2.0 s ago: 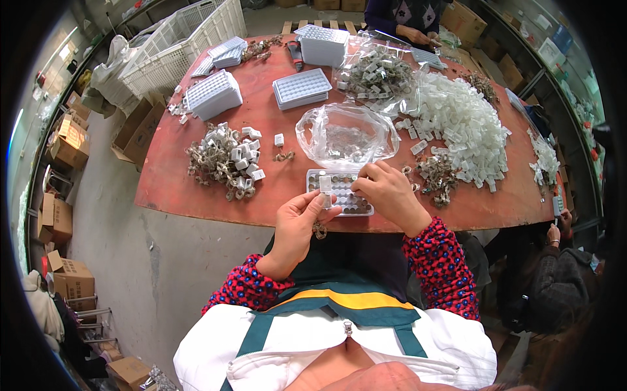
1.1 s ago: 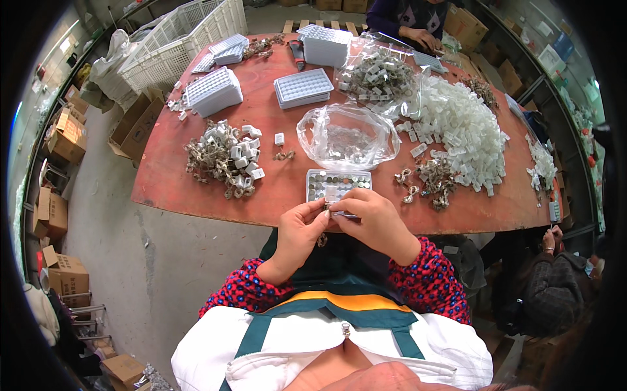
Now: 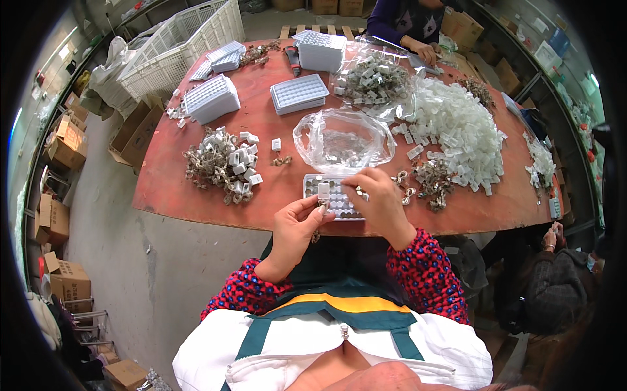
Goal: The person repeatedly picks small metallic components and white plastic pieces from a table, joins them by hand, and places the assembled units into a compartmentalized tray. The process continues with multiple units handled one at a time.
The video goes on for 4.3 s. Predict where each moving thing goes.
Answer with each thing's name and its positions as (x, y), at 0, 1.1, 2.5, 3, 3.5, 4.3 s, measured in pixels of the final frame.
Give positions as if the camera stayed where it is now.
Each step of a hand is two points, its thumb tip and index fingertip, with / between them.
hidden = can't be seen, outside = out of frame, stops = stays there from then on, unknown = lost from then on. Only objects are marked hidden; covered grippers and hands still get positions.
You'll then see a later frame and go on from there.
small white plastic battery case: (323, 195) (329, 194) (343, 208) (339, 221) (329, 212) (327, 203)
coiled wire with small circuit board: (315, 237) (318, 236) (338, 241) (342, 242) (329, 235) (329, 229)
left hand: (321, 208)/(323, 196) (327, 207)/(329, 195) (338, 221)/(343, 195) (335, 230)/(339, 208) (328, 220)/(331, 198) (313, 198)/(327, 187)
right hand: (345, 196)/(344, 189) (346, 184)/(343, 179) (353, 221)/(349, 212) (346, 233)/(347, 222) (345, 153)/(344, 144) (348, 152)/(346, 144)

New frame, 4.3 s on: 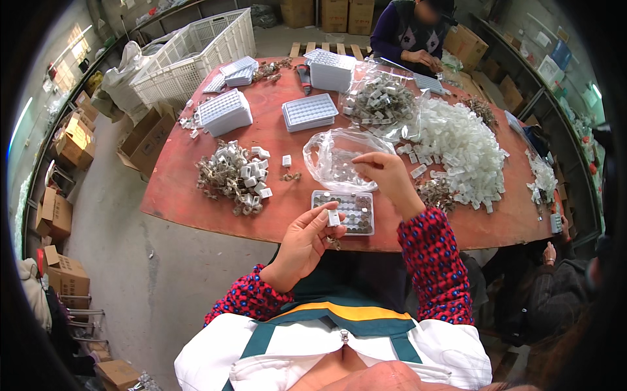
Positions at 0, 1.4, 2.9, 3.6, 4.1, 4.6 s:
small white plastic battery case: (333, 218) (350, 235) (333, 229) (336, 229) (352, 205) (353, 196)
coiled wire with small circuit board: (334, 242) (349, 257) (412, 189) hidden hidden hidden
coiled wire with small circuit board: hidden hidden hidden (408, 187) (389, 206) (380, 211)
left hand: (320, 213)/(334, 203) (343, 231)/(353, 222) (337, 231)/(346, 222) (338, 228)/(348, 223) (373, 211)/(367, 206) (367, 198)/(370, 202)
right hand: (355, 170)/(353, 162) (361, 240)/(361, 232) (411, 185)/(409, 181) (407, 186)/(406, 180) (388, 205)/(385, 198) (409, 174)/(415, 167)

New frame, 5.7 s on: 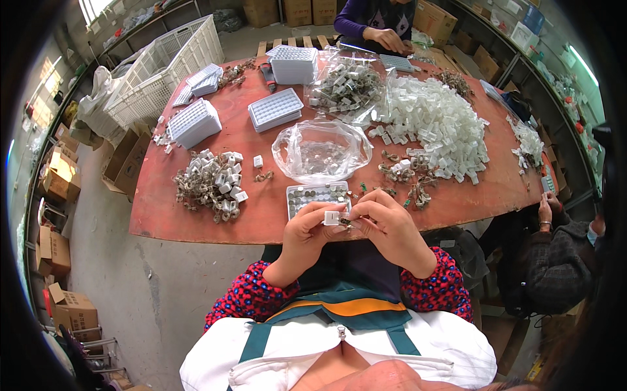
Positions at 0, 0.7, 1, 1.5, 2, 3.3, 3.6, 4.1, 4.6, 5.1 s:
small white plastic battery case: (332, 218) (329, 212) (326, 213) (323, 220) (321, 215) (292, 212) (303, 211) (310, 212) (312, 212) (306, 209)
coiled wire with small circuit board: (347, 222) (342, 225) (339, 224) (336, 241) (337, 240) (304, 246) (312, 248) (319, 248) (320, 250) (311, 244)
left hand: (339, 228)/(341, 208) (334, 226)/(337, 210) (331, 226)/(336, 208) (329, 232)/(331, 215) (323, 225)/(329, 209) (288, 219)/(295, 210) (302, 224)/(306, 211) (311, 229)/(312, 212) (312, 229)/(313, 210) (305, 224)/(305, 209)
right hand: (358, 221)/(354, 214) (349, 228)/(347, 218) (346, 230)/(344, 221) (341, 241)/(338, 229) (341, 235)/(341, 225) (331, 223)/(328, 216) (325, 220)/(324, 213) (320, 228)/(319, 224) (322, 226)/(323, 220) (332, 189)/(329, 185)

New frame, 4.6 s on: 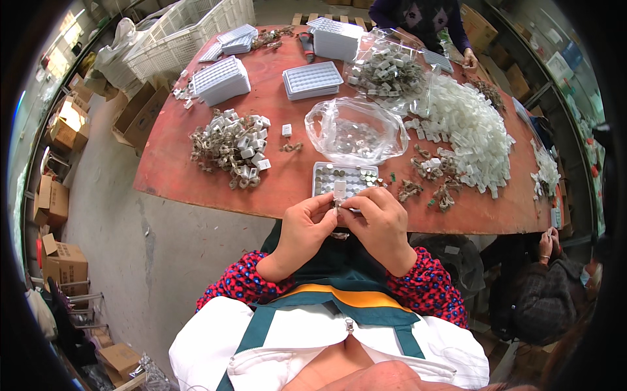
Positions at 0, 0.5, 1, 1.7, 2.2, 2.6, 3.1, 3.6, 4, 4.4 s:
coiled wire with small circuit board: (340, 235) (330, 227) (334, 226) (345, 233) (344, 238) (344, 237) (341, 236) (332, 233) (336, 230) (342, 234)
right hand: (348, 210)/(350, 204) (362, 173)/(359, 168) (365, 177)/(359, 171) (345, 212)/(352, 205) (351, 215)/(354, 207) (350, 218)/(353, 209) (349, 215)/(350, 206) (365, 195)/(362, 186) (351, 208)/(353, 200) (349, 213)/(351, 205)

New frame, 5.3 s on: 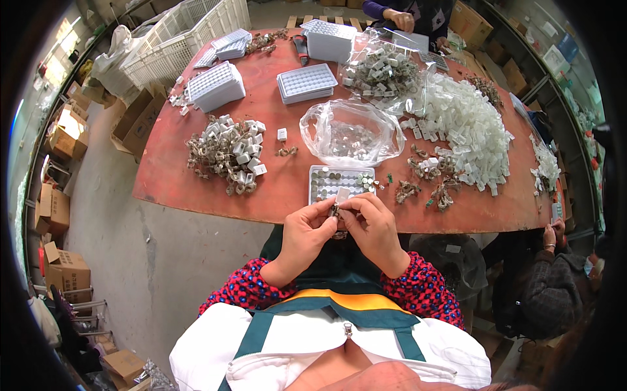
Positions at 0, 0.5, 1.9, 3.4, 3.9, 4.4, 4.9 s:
small white plastic battery case: (341, 199) (342, 202) (337, 205) (349, 182) (336, 163) (325, 179) (343, 195)
coiled wire with small circuit board: (340, 235) (341, 235) (336, 234) (340, 190) (335, 201) (332, 218) (349, 231)
left hand: (333, 217)/(337, 196) (337, 222)/(338, 198) (332, 220)/(332, 202) (347, 198)/(346, 179) (335, 178)/(337, 164) (316, 185)/(329, 179) (336, 205)/(346, 192)
right hand: (343, 214)/(345, 206) (345, 216)/(347, 209) (342, 220)/(341, 210) (360, 180)/(346, 172) (356, 177)/(348, 166) (353, 177)/(351, 166) (360, 205)/(358, 193)

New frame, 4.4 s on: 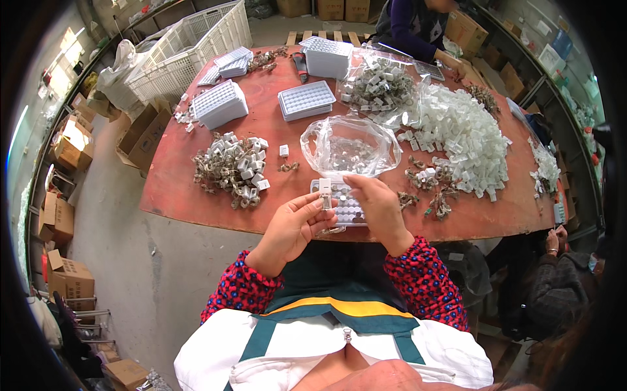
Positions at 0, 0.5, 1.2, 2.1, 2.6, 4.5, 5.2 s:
small white plastic battery case: (325, 193) (342, 207) (341, 211) (329, 211) (330, 209) (338, 206) (333, 224)
coiled wire with small circuit board: (333, 230) (349, 242) (342, 242) (328, 245) (329, 242) (338, 245) (338, 247)
left hand: (317, 198)/(329, 193) (336, 217)/(346, 204) (338, 222)/(341, 202) (326, 224)/(327, 208) (327, 222)/(327, 205) (335, 221)/(338, 206) (331, 233)/(332, 212)
right hand: (352, 190)/(350, 180) (359, 216)/(356, 205) (349, 225)/(348, 216) (351, 206)/(350, 199) (345, 217)/(344, 209) (342, 211)/(340, 199) (338, 238)/(334, 224)

